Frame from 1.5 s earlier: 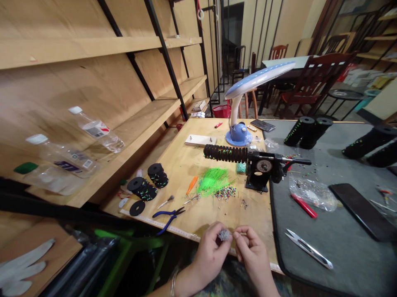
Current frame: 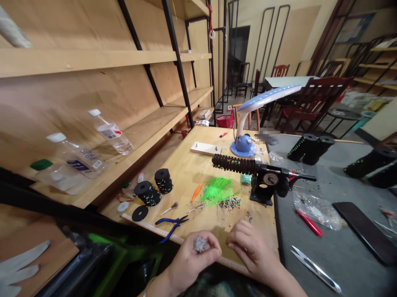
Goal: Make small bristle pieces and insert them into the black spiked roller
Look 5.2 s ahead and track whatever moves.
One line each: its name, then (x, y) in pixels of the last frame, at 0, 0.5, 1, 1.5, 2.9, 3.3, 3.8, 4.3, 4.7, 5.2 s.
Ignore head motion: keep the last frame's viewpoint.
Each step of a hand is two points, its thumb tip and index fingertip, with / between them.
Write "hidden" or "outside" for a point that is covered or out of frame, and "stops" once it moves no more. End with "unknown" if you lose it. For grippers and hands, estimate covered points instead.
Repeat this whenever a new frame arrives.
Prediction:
gray bristle bundle: (200, 244) (190, 261) (204, 250) (214, 231) (217, 227) stops
silver thread snips: (316, 269) (316, 269) (316, 269) (316, 269) (307, 259) (276, 284) (274, 281) (287, 266) (313, 262) (313, 262)
left hand: (221, 249)/(218, 254) (218, 265)/(216, 273) (224, 254)/(220, 260) (211, 234)/(215, 236) (255, 253)/(249, 260) (250, 248)/(244, 256) (251, 253)/(247, 263) (256, 259)/(250, 268) (263, 274)/(251, 279) unknown
right hand: (231, 241)/(228, 248) (238, 217)/(232, 217) (229, 265)/(223, 268) (253, 242)/(251, 247) (318, 273)/(313, 270) (277, 268)/(261, 278) (271, 263)/(257, 273) (290, 265)/(283, 267) (289, 268)/(283, 243) unknown

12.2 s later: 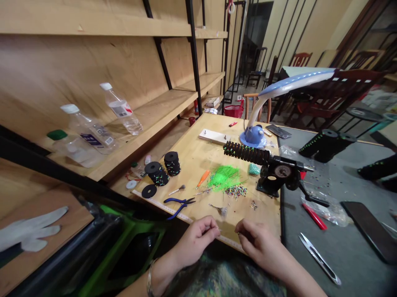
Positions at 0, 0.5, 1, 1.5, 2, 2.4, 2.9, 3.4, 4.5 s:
left hand: (222, 229)/(215, 237) (224, 229)/(220, 238) (244, 238)/(242, 236) (245, 234)/(239, 238) (239, 235)/(236, 241) (246, 232)/(241, 239) (239, 233)/(236, 239) (244, 230)/(239, 235) (233, 225)/(231, 232)
right hand: (241, 234)/(236, 237) (245, 231)/(238, 229) (244, 231)/(235, 221) (249, 230)/(247, 238) (249, 225)/(248, 233) (246, 227)/(247, 235) (246, 225)/(245, 233) (244, 226)/(244, 233) (252, 223)/(242, 221)

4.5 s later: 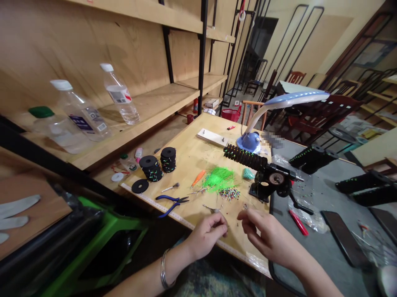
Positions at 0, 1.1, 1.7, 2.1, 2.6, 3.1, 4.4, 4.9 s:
left hand: (228, 226)/(226, 233) (234, 214)/(240, 227) (246, 224)/(244, 220) (246, 219)/(246, 224) (244, 219)/(244, 220) (243, 221)/(240, 225) unknown
right hand: (247, 226)/(238, 223) (247, 214)/(246, 222) (250, 214)/(250, 221) (250, 214)/(250, 222) (248, 211)/(249, 220) (249, 212)/(249, 219) (254, 213)/(249, 215) (301, 213)/(298, 203)

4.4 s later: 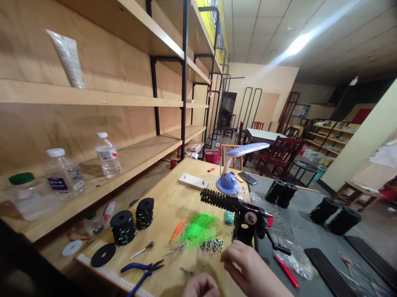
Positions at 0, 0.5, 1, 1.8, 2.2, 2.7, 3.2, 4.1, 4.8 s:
black winder crank handle: (280, 248) (279, 248) (281, 234) (270, 217) (269, 225) (269, 227) (268, 228) (270, 236) (274, 233)
right hand: (230, 261)/(225, 265) (280, 254)/(276, 242) (284, 236)/(278, 233) (272, 218)/(267, 216) (269, 225)/(264, 223) (270, 230)/(263, 226) (269, 231)/(263, 227) (270, 238)/(264, 234) (264, 232)/(261, 231)

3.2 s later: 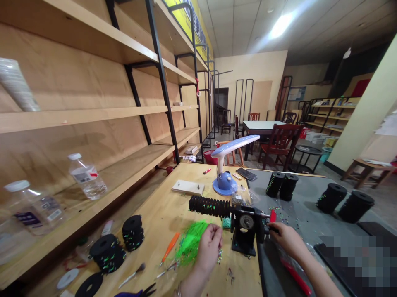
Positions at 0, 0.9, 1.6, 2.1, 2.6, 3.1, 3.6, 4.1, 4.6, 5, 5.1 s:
black winder crank handle: (269, 229) (272, 238) (270, 238) (270, 238) (270, 238) (270, 238) (273, 238) (270, 241) (276, 252) stops
left hand: (224, 226)/(221, 234) (211, 223)/(213, 229) (231, 246)/(228, 260) (219, 236)/(218, 230) (194, 241)/(194, 246) (228, 240)/(224, 237) (225, 235)/(222, 244) (223, 228)/(221, 236) (224, 215)/(221, 225) stops
right hand: (272, 231)/(265, 227) (274, 239)/(267, 234) (262, 237)/(260, 234) (229, 237)/(229, 244) (225, 240)/(225, 246) (222, 252)/(221, 260) (282, 239)/(273, 224) (275, 244)/(269, 243) (283, 256)/(275, 253) (284, 255)/(277, 249) (284, 255)/(277, 249)

